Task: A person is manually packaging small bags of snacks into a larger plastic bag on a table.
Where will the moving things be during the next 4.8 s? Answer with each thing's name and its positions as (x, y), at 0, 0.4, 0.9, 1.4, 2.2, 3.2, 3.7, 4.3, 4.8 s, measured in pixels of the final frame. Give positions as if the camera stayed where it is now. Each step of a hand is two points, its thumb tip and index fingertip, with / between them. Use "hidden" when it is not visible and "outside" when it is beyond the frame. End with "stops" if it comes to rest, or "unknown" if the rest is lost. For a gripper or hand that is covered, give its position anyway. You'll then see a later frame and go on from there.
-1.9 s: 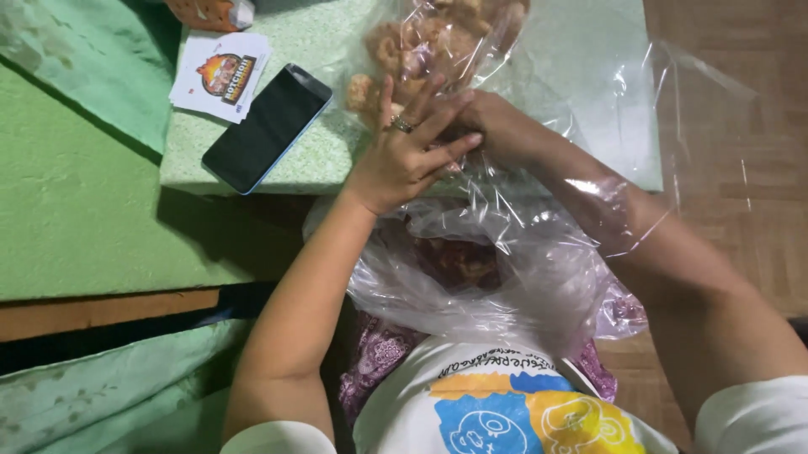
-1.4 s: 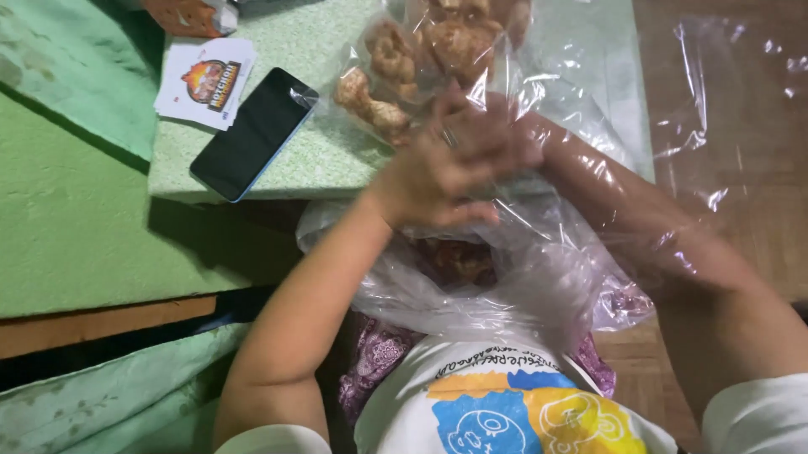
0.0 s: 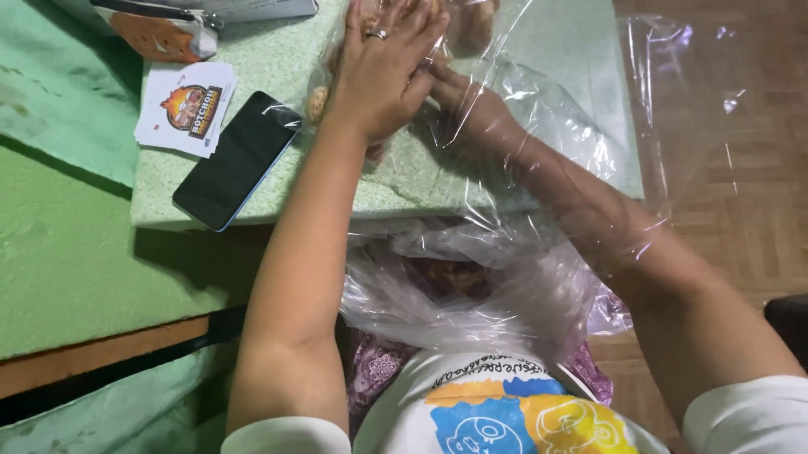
large clear plastic packing bag: (511, 113) (513, 114) (510, 113) (506, 104) (505, 116) (506, 113) (484, 95) (467, 124) (467, 124)
bunch of small packets of curly snacks: (398, 57) (393, 61) (379, 62) (363, 63) (359, 65) (384, 36) (349, 37) (329, 78) (329, 78)
left hand: (433, 69)/(448, 15) (465, 32)/(460, 2) (479, 56)/outside (478, 14)/outside (502, 16)/(499, 25) (441, 85)/(447, 33) (374, 82)/(380, 27) (388, 249)/(381, 244) (442, 317)/(424, 323)
right hand: (432, 115)/(407, 82) (498, 71)/(518, 33) (474, 42)/(490, 9) (455, 39)/outside (447, 79)/(441, 52) (454, 57)/(477, 2) (408, 136)/(390, 111) (589, 233)/(563, 225) (456, 325)/(456, 312)

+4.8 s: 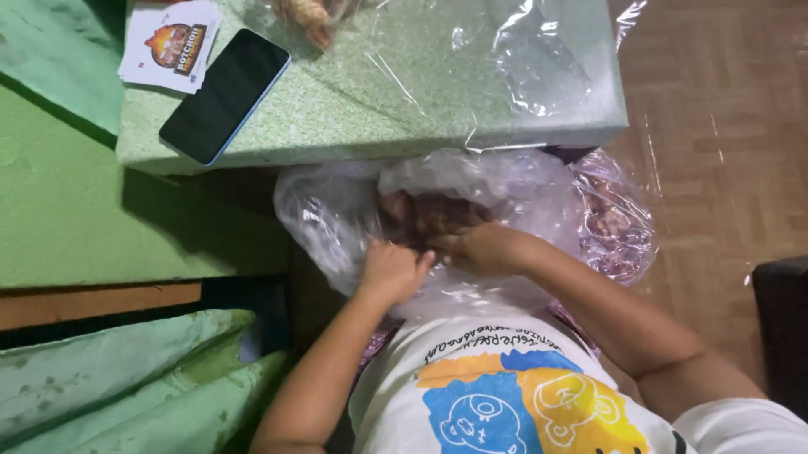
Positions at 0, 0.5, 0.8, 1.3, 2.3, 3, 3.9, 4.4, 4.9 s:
large translucent supply bag of snacks: (436, 233) (471, 270) (471, 249) (482, 269) (444, 269) stops
bunch of snack packets with a large reddish piece: hidden hidden hidden hidden (415, 318) (446, 243) (462, 241) (476, 247) (508, 233)
left hand: (432, 258)/(414, 270) (556, 443)/(542, 399) (465, 267)/(472, 203) (393, 253)/(374, 277) (445, 360)/(430, 374) (368, 260)/(365, 256) (404, 240)/(400, 249) (485, 291)/(424, 207) (411, 291)/(400, 230)
right hand: (445, 260)/(445, 251) (510, 308)/(486, 234) (534, 312)/(488, 284) (532, 288)/(501, 212) (511, 282)/(491, 242) (556, 202)/(551, 170) (555, 318)/(504, 176) (504, 290)/(490, 197) (547, 262)/(513, 175)

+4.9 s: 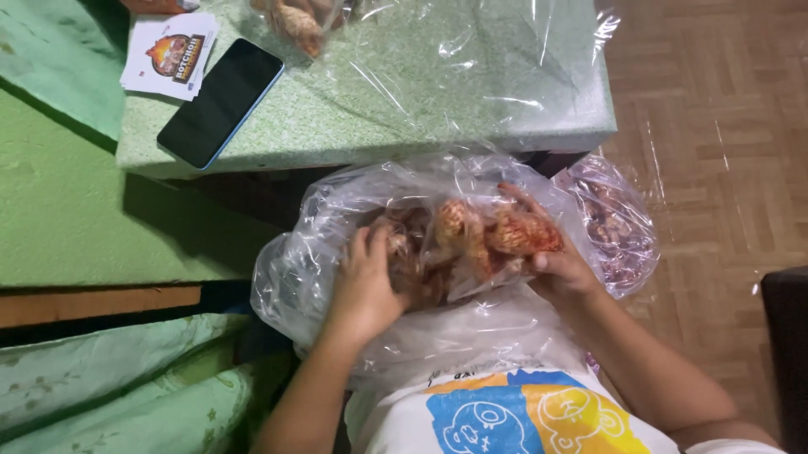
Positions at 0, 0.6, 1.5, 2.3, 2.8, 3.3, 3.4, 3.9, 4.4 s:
large clear plastic packing bag: (442, 63) (442, 63) (442, 63) (448, 26) (425, 26) (425, 42) (420, 36) (419, 44) (426, 40)
bunch of snack packets with a large reddish piece: (495, 237) (478, 240) (548, 260) (684, 104) (538, 121) (427, 22) (425, 14) (429, 5) outside
left hand: (403, 295)/(392, 234) (386, 260)/(373, 226) (548, 328)/(481, 180) (468, 107)/(528, 25) (478, 161)/(549, 52) (491, 183)/(544, 131) (494, 189)/(544, 149) (400, 90)/(344, 63) (388, 96)/(374, 69)
right hand: (531, 266)/(501, 180) (557, 270)/(500, 226) (586, 306)/(554, 220) (758, 144)/(686, 64) (470, 164)/(544, 65) (403, 70)/outside (399, 57)/outside (416, 53)/outside (428, 47)/outside

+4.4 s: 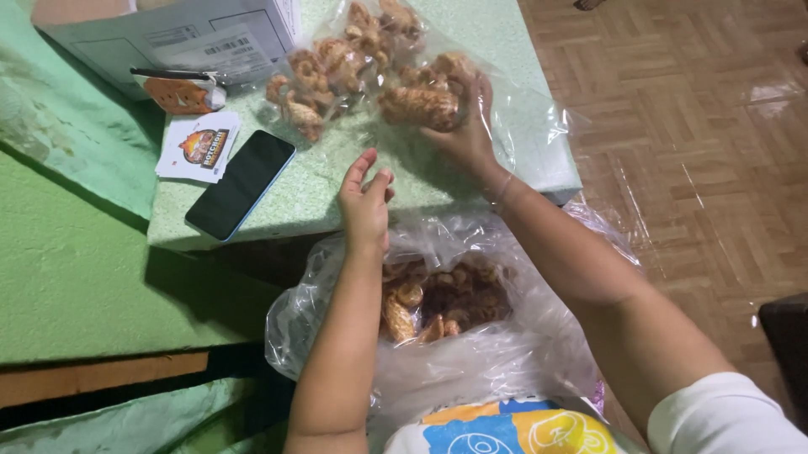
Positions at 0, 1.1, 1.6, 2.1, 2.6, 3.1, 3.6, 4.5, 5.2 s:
bunch of snack packets with a large reddish piece: (425, 95) (435, 94) (440, 94) (441, 92) (442, 94) (441, 90) stops
left hand: (388, 172)/(374, 151) (382, 151)/(370, 131) (387, 153)/(377, 137) (389, 158)/(379, 142) (392, 159)/(383, 143) (393, 158)/(384, 144) (354, 137)/(350, 128) (378, 152)/(354, 131) (382, 155)/(357, 133)
right hand: (418, 131)/(450, 72) (415, 123)/(453, 75) (420, 121)/(458, 73) (419, 131)/(461, 79) (420, 130)/(463, 76) stops

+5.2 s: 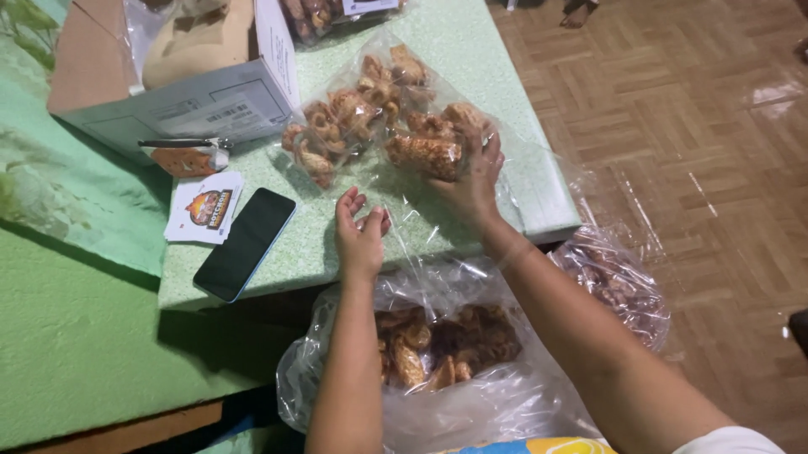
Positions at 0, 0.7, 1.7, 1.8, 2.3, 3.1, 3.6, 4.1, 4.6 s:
large clear plastic packing bag: (419, 170) (416, 168) (419, 166) (419, 164) (409, 160) (408, 151) (415, 146) stops
bunch of snack packets with a large reddish piece: (434, 143) (430, 144) (431, 144) (431, 139) (411, 134) (418, 131) (436, 121) stops
left hand: (376, 212)/(350, 191) (377, 212)/(351, 190) (378, 213)/(351, 190) (378, 215)/(350, 190) (382, 214)/(353, 188) (388, 214)/(358, 187) (393, 209)/(339, 171) (432, 151)/(395, 119) (432, 149)/(391, 118)
right hand: (422, 185)/(453, 129) (424, 186)/(452, 128) (422, 182)/(452, 127) (422, 182)/(452, 125) (411, 180)/(431, 114) (421, 180)/(447, 117) (428, 164)/(473, 111) (424, 165)/(476, 108) (429, 165)/(463, 112)

